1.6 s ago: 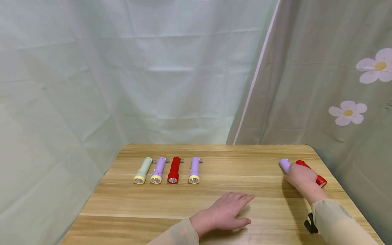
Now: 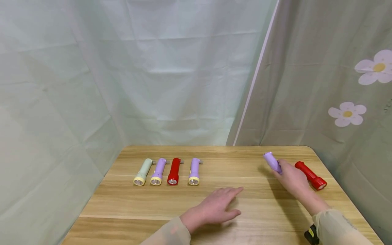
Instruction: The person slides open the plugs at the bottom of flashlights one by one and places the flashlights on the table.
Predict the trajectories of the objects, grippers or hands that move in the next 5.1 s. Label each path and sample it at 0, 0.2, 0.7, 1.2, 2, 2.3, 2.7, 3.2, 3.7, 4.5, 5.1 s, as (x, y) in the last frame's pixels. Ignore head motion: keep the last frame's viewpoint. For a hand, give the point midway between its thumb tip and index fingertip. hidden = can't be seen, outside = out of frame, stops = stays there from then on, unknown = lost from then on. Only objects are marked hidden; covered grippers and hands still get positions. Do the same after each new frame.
purple flashlight: (274, 165) (270, 165) (259, 167) (249, 166) (236, 169) (232, 169) (228, 169) stops
left hand: (236, 200) (235, 199) (227, 183) (222, 172) (219, 162) (218, 162) (218, 162) (218, 163) stops
right hand: (269, 169) (265, 169) (253, 169) (244, 169) (229, 173) (226, 174) (224, 174) stops

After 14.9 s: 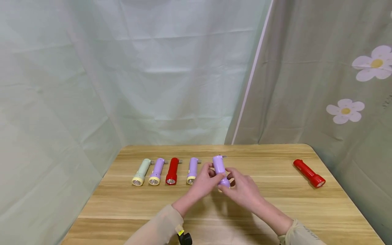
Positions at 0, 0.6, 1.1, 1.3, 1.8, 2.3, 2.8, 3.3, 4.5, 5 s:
purple flashlight: (221, 171) (214, 164) (214, 166) (214, 167) (215, 169) (216, 170) stops
left hand: (214, 172) (207, 162) (208, 164) (209, 165) (209, 168) (209, 169) (209, 169) (208, 169) (218, 161) (222, 171)
right hand: (215, 179) (229, 178) (236, 181) (238, 181) (240, 184) (239, 186) (240, 186) (241, 187) (253, 179) (264, 173)

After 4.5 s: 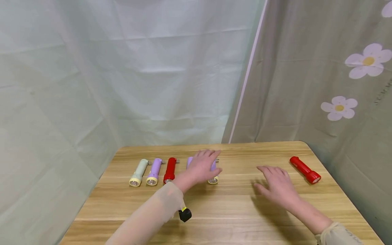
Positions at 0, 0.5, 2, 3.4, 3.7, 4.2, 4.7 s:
red flashlight: (305, 170) (305, 170) (305, 170) (301, 166) (301, 166) (300, 167) (298, 167)
left hand: (215, 160) (219, 170) (247, 214) (251, 212) stops
right hand: (250, 177) (261, 171) (298, 168) (299, 174) (299, 174) (297, 174) (293, 174)

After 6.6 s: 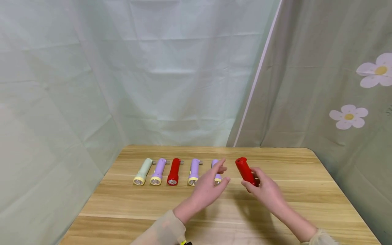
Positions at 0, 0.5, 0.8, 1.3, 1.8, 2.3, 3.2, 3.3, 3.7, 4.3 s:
red flashlight: (247, 174) (235, 173) (234, 172) (231, 171) (229, 171) stops
right hand: (238, 177) (227, 178) (225, 178) (224, 178) stops

